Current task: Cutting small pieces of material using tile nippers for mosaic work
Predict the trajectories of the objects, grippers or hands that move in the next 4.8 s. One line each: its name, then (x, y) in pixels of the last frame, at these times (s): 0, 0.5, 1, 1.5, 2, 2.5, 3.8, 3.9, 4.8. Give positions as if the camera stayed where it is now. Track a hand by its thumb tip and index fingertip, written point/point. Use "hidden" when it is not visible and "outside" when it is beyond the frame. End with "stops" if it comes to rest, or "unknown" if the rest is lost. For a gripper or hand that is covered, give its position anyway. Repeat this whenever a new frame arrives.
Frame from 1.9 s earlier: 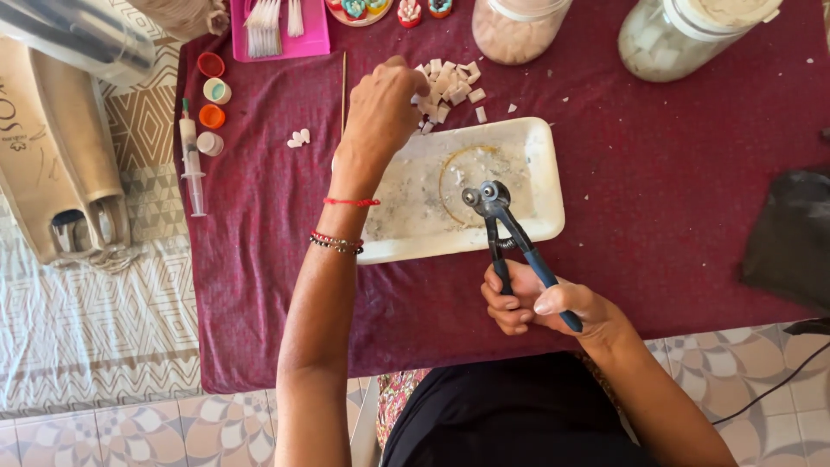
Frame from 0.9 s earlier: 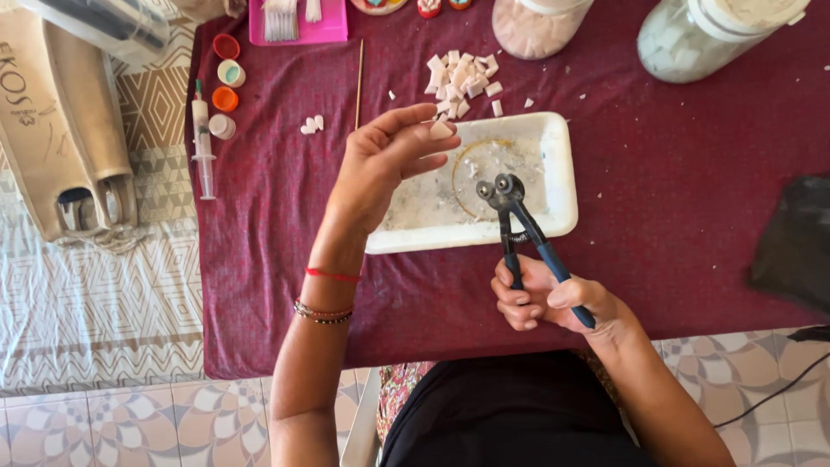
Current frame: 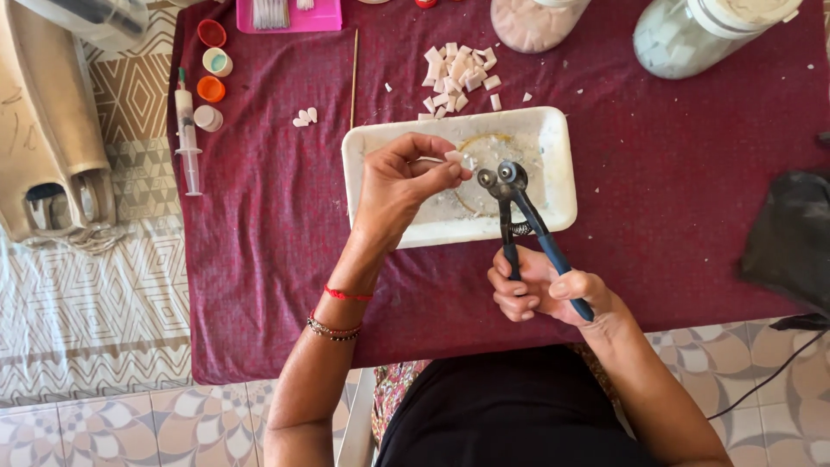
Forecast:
small pale pink tile piece: (455, 158) (466, 164) (464, 169) (461, 174) (473, 184) (473, 187) (469, 182) stops
left hand: (460, 169)/(453, 151) (454, 170)/(464, 154) (454, 165)/(458, 156) (461, 173)/(460, 165) (471, 189)/(473, 180) (469, 190)/(469, 184) (466, 187)/(466, 181) (466, 186)/(466, 180) (466, 180)/(470, 174)
right hand: (555, 301)/(499, 273) (557, 303)/(501, 278) (556, 306)/(500, 280) (550, 301)/(499, 275) (545, 306)/(496, 281) (536, 308)/(494, 281) (524, 289)/(500, 275) (522, 288)/(500, 275) (543, 290)/(500, 275)

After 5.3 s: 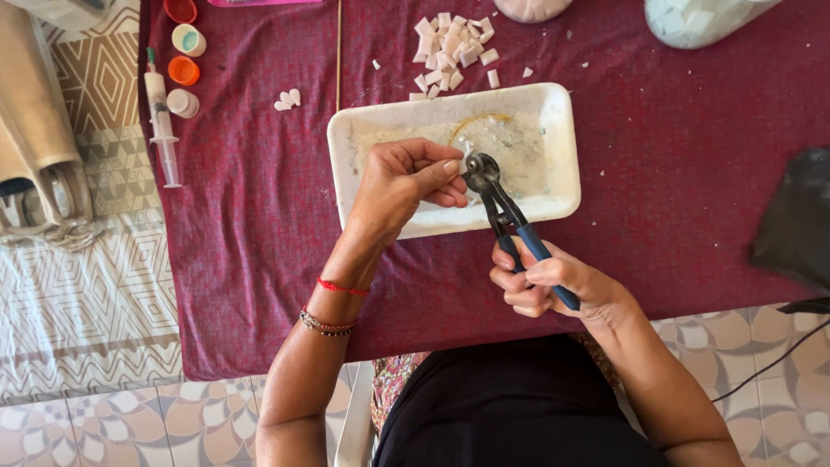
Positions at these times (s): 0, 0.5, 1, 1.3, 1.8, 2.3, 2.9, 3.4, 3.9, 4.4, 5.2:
right hand: (531, 280)/(506, 266) (538, 288)/(498, 269) (532, 293)/(490, 271) (530, 290)/(495, 271) (530, 285)/(498, 267) (530, 291)/(496, 271) (521, 284)/(495, 269) (516, 283)/(490, 268) (516, 292)/(481, 272) (513, 293)/(484, 269) (521, 294)/(487, 272)

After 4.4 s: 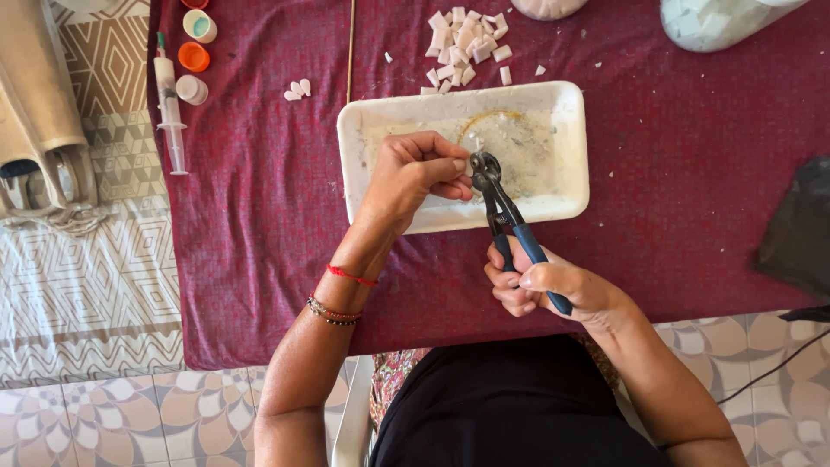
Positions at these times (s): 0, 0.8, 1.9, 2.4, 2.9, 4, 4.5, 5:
blue-handled tile nippers: (506, 215) (508, 220) (508, 224) (503, 222) (502, 222) (506, 218) (525, 213) (515, 218)
small pale pink tile piece: (468, 167) (466, 174) (458, 183) (456, 180) (457, 179) (460, 177) (458, 155) (467, 169)
left hand: (464, 168)/(470, 158) (462, 174)/(467, 163) (455, 183)/(461, 173) (452, 177)/(459, 168) (453, 177)/(459, 168) (457, 175)/(462, 166) (457, 158)/(461, 150) (465, 175)/(472, 150)
right hand: (520, 291)/(491, 267) (529, 292)/(494, 270) (536, 289)/(507, 272) (530, 293)/(493, 273) (528, 289)/(495, 274) (524, 282)/(502, 268) (555, 288)/(514, 265) (535, 293)/(500, 267)

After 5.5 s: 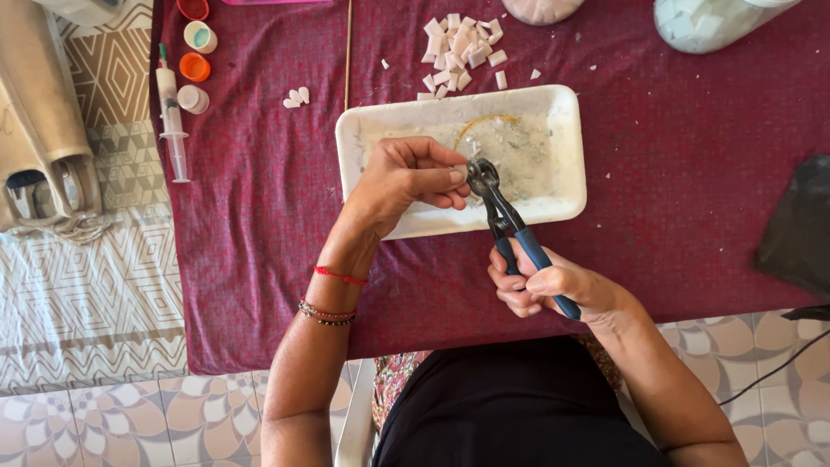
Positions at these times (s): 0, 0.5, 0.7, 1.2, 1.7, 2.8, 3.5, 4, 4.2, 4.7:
right hand: (528, 291)/(496, 270) (524, 289)/(496, 270) (522, 288)/(497, 270) (512, 283)/(497, 270) (528, 290)/(495, 271) (527, 285)/(496, 267) (528, 288)/(495, 271) (531, 288)/(499, 271) (535, 290)/(496, 271) (528, 287)/(499, 270)

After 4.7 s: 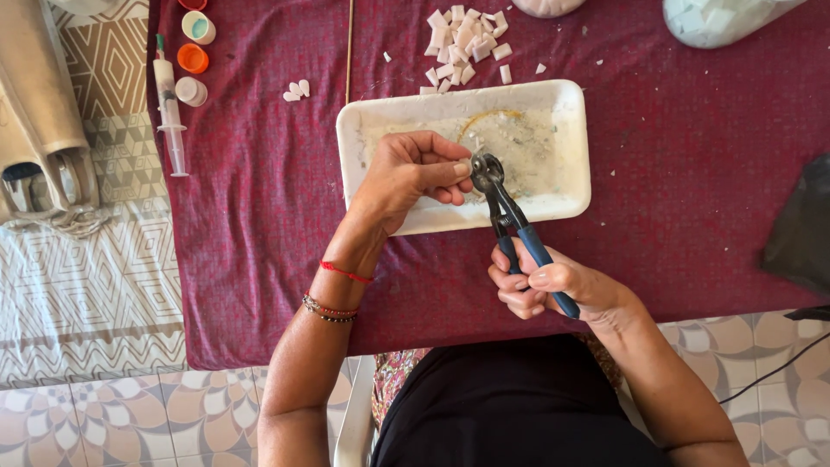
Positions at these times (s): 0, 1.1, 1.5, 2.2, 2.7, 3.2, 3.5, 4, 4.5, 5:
right hand: (531, 287)/(501, 269) (541, 285)/(500, 268) (528, 278)/(505, 266) (564, 284)/(511, 268) (550, 289)/(504, 266) (536, 292)/(499, 269) (532, 294)/(497, 272) (527, 286)/(501, 271) stops

